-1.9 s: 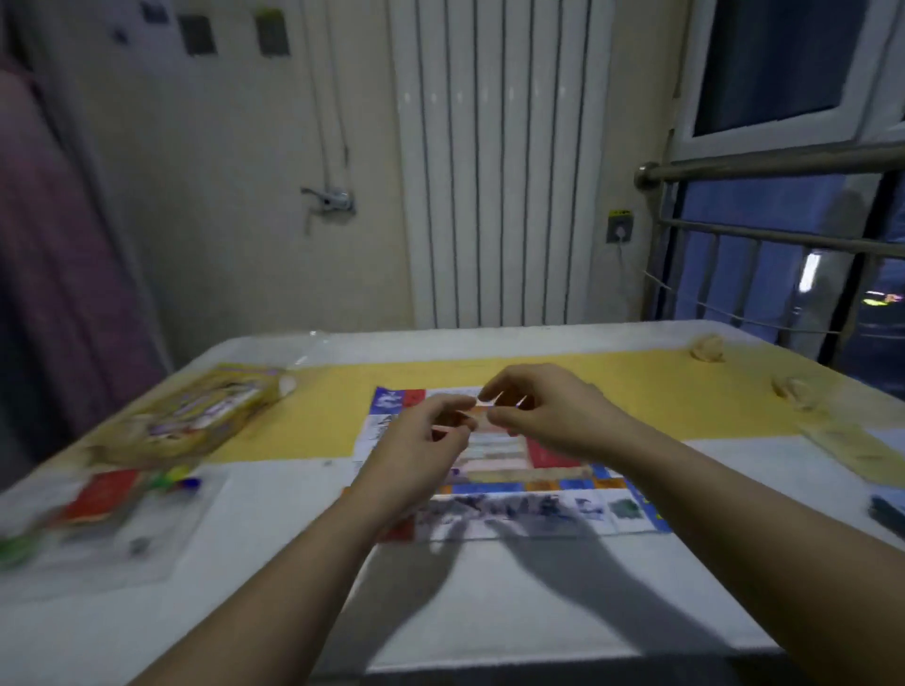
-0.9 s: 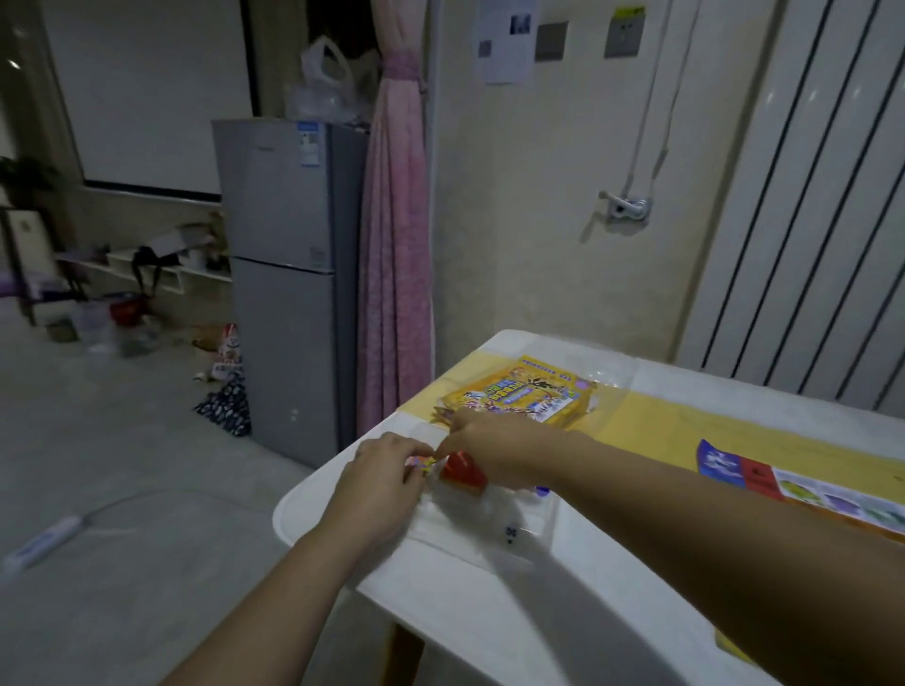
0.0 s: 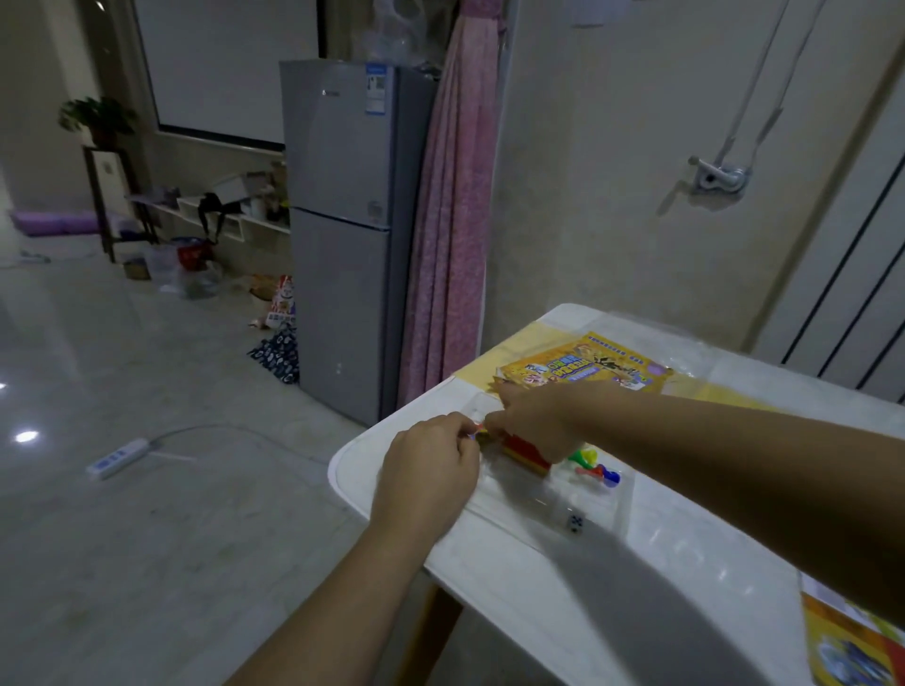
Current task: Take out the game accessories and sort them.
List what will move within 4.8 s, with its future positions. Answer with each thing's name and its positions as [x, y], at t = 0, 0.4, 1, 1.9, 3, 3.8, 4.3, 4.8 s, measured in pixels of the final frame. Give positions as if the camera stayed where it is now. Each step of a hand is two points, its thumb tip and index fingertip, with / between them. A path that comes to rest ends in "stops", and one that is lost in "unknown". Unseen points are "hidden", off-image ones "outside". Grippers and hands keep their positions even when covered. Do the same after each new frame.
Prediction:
deck of game cards: [526, 453] [531, 447] [650, 393] outside hidden hidden hidden hidden
left hand: [462, 432]/[476, 423] [461, 431]/[476, 425] [492, 415]/[520, 401] outside unknown
right hand: [539, 442]/[491, 418] [547, 452]/[508, 426] [654, 419]/[635, 394] outside unknown

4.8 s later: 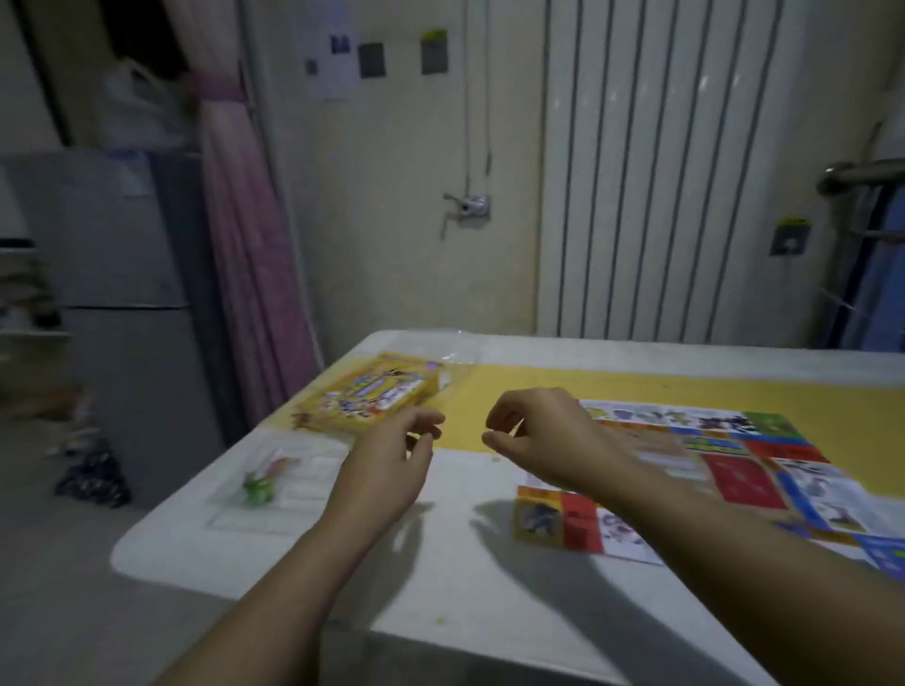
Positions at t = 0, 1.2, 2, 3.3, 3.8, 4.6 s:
bunch of small green game tokens: [257, 489] [257, 489] [257, 489] [246, 482] [261, 478] [207, 481]
left hand: [427, 434]/[449, 417] [216, 478]/[237, 459] [212, 484]/[219, 450] [209, 484]/[232, 471] [241, 480]/[234, 472] [190, 462]/[203, 445]
right hand: [481, 431]/[483, 428] [271, 454]/[284, 464] [250, 470]/[241, 475] [247, 490]/[247, 477] [247, 486]/[240, 474] [195, 484]/[174, 455]

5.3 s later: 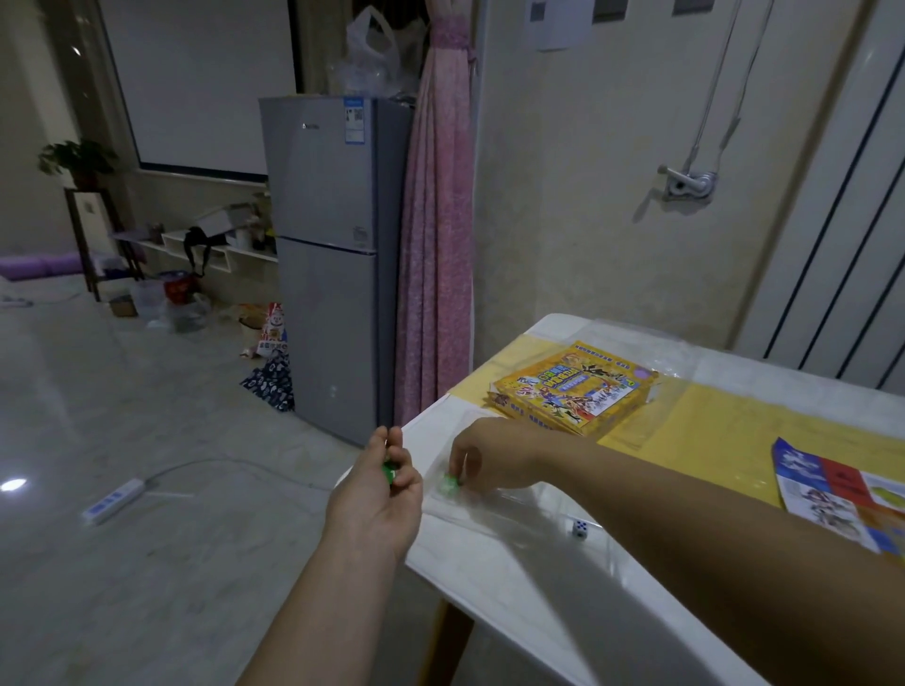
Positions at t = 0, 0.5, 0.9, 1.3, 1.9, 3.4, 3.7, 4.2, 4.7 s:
bunch of small green game tokens: [390, 471] [396, 477] [403, 475] [401, 471] [655, 526] hidden hidden hidden hidden
left hand: [389, 432]/[397, 427] [407, 448]/[397, 421] [413, 454]/[409, 423] [413, 448]/[409, 426] [638, 471]/[672, 461] unknown
right hand: [465, 480]/[449, 478] [458, 485]/[449, 475] [454, 486]/[457, 476] [458, 459]/[459, 454] [651, 497]/[623, 463] unknown

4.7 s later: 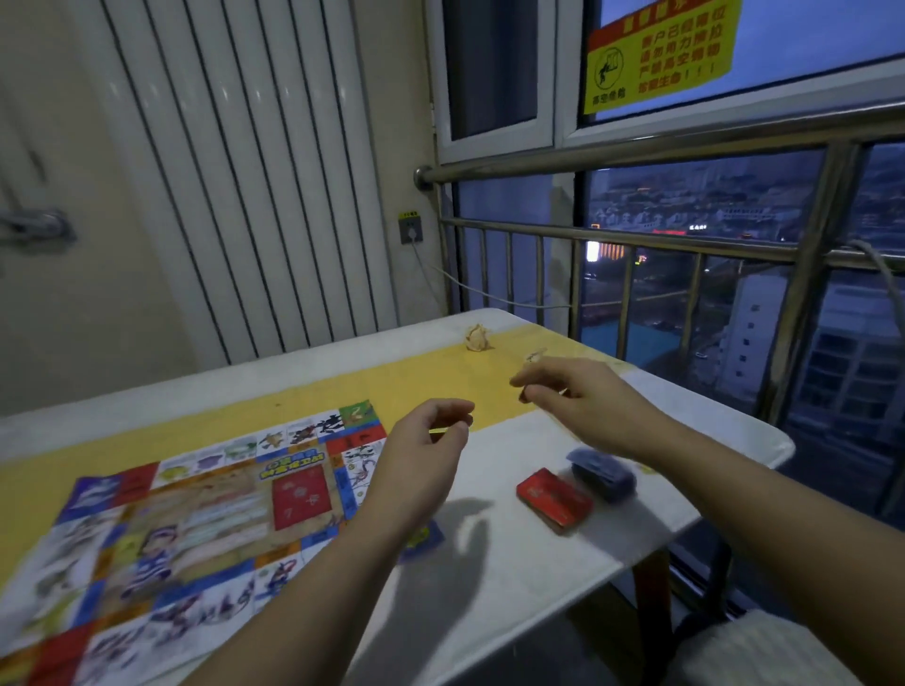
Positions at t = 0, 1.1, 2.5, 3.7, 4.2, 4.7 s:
bunch of colorful pawns: hidden outside outside [343, 458] [650, 376] [679, 423]
small white die: outside outside outside hidden [591, 412] [671, 433]
left hand: [461, 418]/[479, 401] outside outside [273, 463]/[257, 476] [602, 404]/[588, 404] [674, 424]/[662, 422]
right hand: [521, 383]/[502, 378] outside outside [316, 433]/[301, 437] [635, 367]/[614, 376] [673, 418]/[656, 416]

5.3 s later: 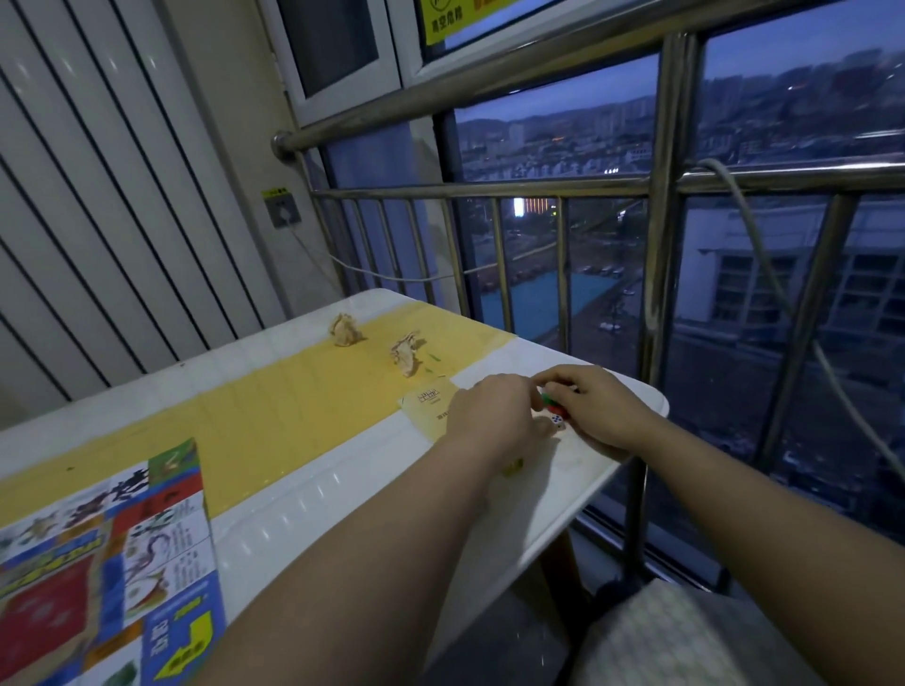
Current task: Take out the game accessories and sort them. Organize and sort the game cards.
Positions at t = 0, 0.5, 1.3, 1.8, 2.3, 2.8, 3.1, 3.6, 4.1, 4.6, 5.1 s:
deck of game cards: [376, 551] [376, 551] [376, 551] [376, 551] [376, 551] [380, 558] [365, 562] [95, 648] hidden hidden hidden
left hand: [550, 409]/[538, 396] [382, 430]/[385, 406] outside outside/[117, 635] [237, 656]/[279, 618] [223, 668]/[269, 633] [222, 667]/[271, 629] [5, 668]/[49, 586] unknown
right hand: [547, 380]/[525, 382] [366, 379]/[345, 378] outside/[41, 678] [207, 596]/[231, 543] [347, 528]/[368, 490] [342, 562]/[370, 500] [340, 574]/[360, 509] [90, 620]/[64, 565] unknown

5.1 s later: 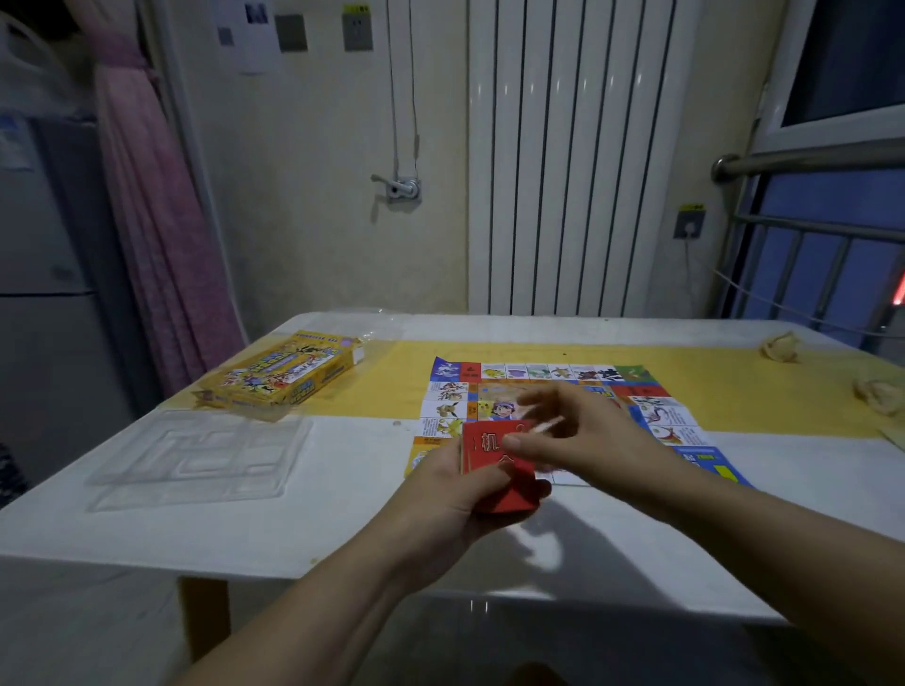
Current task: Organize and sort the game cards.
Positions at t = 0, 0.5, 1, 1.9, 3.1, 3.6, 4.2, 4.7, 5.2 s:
deck of game cards: [498, 464] [498, 490] [479, 481] [419, 483] [420, 490] [388, 498] [355, 494] [391, 493] [474, 481]
few red chance cards: hidden [537, 488] [542, 480] [450, 547] stops
yellow game card: hidden hidden [488, 481] [462, 492] [524, 526] [528, 533] stops
single red chance card: hidden hidden hidden [423, 474] [457, 486] [431, 491] [443, 529] [458, 546] [458, 546]
yellow game card: hidden hidden hidden hidden [420, 477] [391, 485] [368, 486] [438, 494] [538, 469]
left hand: [520, 470]/[534, 438] [517, 487]/[528, 457] [499, 472]/[503, 447] [463, 488]/[465, 457] [468, 491]/[457, 461] [441, 497]/[435, 465] [373, 495]/[388, 472] [439, 498]/[436, 464] [501, 463]/[501, 453]
right hand: [497, 445]/[505, 406] [537, 469]/[534, 483] [545, 467]/[535, 469] [455, 459]/[469, 469] [513, 531]/[537, 531] [470, 478]/[477, 434] [441, 504]/[447, 487] [436, 471]/[443, 459] [555, 490]/[530, 445]

